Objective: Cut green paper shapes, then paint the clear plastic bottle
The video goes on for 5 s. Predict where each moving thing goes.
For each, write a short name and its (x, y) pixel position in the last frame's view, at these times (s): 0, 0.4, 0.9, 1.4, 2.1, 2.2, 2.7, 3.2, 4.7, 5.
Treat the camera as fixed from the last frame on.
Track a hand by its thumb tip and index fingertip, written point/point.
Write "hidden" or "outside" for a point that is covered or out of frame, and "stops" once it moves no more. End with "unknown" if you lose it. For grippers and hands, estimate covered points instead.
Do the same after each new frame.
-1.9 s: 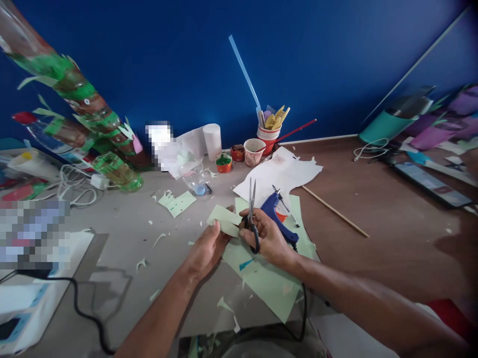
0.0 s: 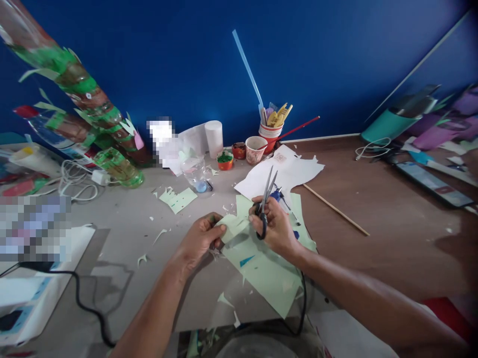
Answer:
black-handled scissors: (264, 206) (254, 214) (243, 226) (242, 226) (251, 215) (249, 222) (250, 217) (251, 216) (258, 209) (259, 210)
small fringed green paper piece: (233, 227) (216, 209) (213, 207) (213, 207) (221, 212) (228, 214) (232, 218) (225, 214) (236, 215) (226, 215)
left hand: (230, 225)/(224, 228) (221, 215)/(218, 214) (220, 214)/(218, 217) (219, 214)/(213, 217) (227, 219)/(224, 217) (232, 222)/(231, 220) (236, 227)/(235, 223) (228, 218)/(222, 224) (237, 225)/(232, 228) (222, 216)/(214, 222)
right hand: (247, 217)/(254, 203) (239, 228)/(244, 212) (235, 240)/(237, 229) (237, 239)/(236, 228) (236, 232)/(241, 211) (234, 235)/(239, 216) (236, 233)/(242, 218) (238, 229)/(242, 215) (243, 222)/(249, 208) (243, 223)/(250, 207)

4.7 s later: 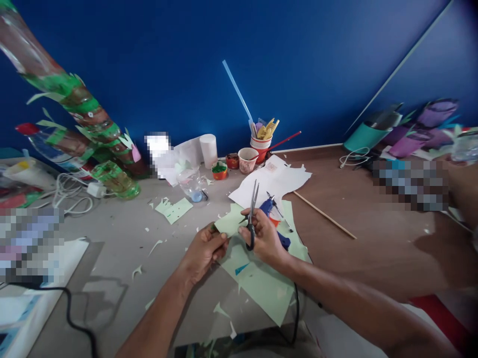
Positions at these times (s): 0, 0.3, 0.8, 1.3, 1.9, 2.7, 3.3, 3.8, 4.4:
black-handled scissors: (251, 217) (252, 218) (245, 222) (238, 236) (233, 245) stops
small fringed green paper piece: (230, 223) (220, 223) (216, 220) (206, 219) (207, 222) (207, 221) (210, 222) stops
left hand: (231, 232)/(227, 236) (216, 224)/(210, 230) (210, 219)/(203, 225) (200, 214)/(194, 217) (199, 215)/(195, 217) (199, 215)/(195, 216) (203, 217)/(200, 219) stops
right hand: (237, 229)/(243, 215) (237, 231)/(243, 215) (235, 236)/(238, 221) (234, 247)/(233, 233) (227, 261)/(229, 251) stops

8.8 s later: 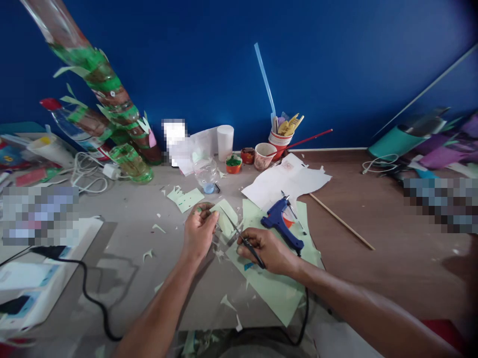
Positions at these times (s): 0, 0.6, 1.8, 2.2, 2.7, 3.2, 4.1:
small fringed green paper piece: (225, 217) (224, 217) (211, 208) (211, 207) (216, 210) (220, 213) (222, 215)
left hand: (217, 210)/(213, 210) (218, 211)/(213, 209) (205, 204)/(199, 203) (205, 204)/(199, 204) (208, 206)/(203, 206) (213, 207)/(210, 211) (216, 208)/(211, 215)
right hand: (234, 253)/(239, 249) (234, 252)/(239, 249) (233, 265)/(239, 255) (233, 266)/(239, 256) (234, 261)/(239, 254) (236, 257)/(239, 252) (238, 255)/(239, 251)

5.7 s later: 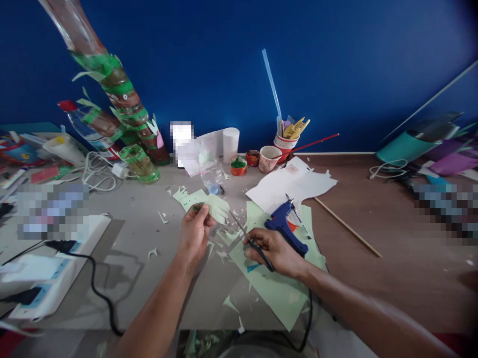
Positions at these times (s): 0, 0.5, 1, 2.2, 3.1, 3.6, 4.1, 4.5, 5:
black-handled scissors: (250, 241) (263, 220) (262, 224) (260, 226) (265, 221) (265, 221) (266, 219) (263, 220) (262, 221)
small fringed green paper piece: (217, 208) (237, 221) (252, 228) (254, 230) (244, 223) (240, 202) (190, 193) stops
left hand: (212, 205)/(206, 211) (226, 212)/(222, 219) (239, 222)/(233, 224) (242, 226)/(233, 225) (230, 215)/(222, 215) (212, 204)/(203, 204) (179, 192)/(174, 193) (182, 203)/(182, 201) (190, 205)/(190, 206)
right hand: (241, 256)/(246, 248) (248, 234)/(254, 217) (247, 239)/(252, 221) (246, 242)/(251, 224) (251, 232)/(256, 221) (253, 229)/(254, 219) (253, 231)/(256, 221) stops

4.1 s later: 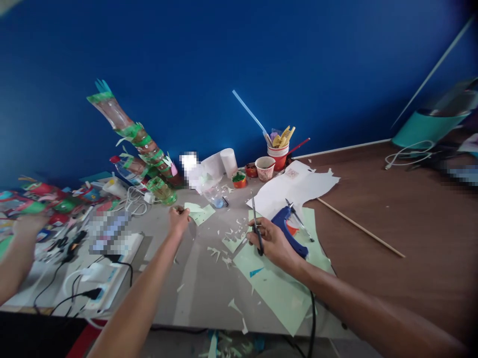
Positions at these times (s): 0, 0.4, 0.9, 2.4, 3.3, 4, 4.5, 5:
black-handled scissors: (255, 225) (254, 226) (253, 227) (260, 219) (273, 207) (272, 207) (271, 209) (268, 211)
green paper piece with dark dots: (203, 214) (203, 214) (205, 213) (238, 231) (247, 220) (246, 222) stops
left hand: (191, 210)/(188, 211) (195, 219)/(195, 217) (201, 220)/(202, 220) (228, 235)/(230, 235) (234, 237)/(236, 231) (230, 236)/(234, 230) (216, 226)/(220, 224) (186, 205)/(189, 204)
right hand: (242, 236)/(249, 227) (243, 236)/(249, 228) (242, 238)/(248, 228) (248, 231)/(254, 219) (261, 215)/(265, 208) (259, 216)/(263, 209) (258, 220)/(262, 210) (255, 221)/(260, 212)

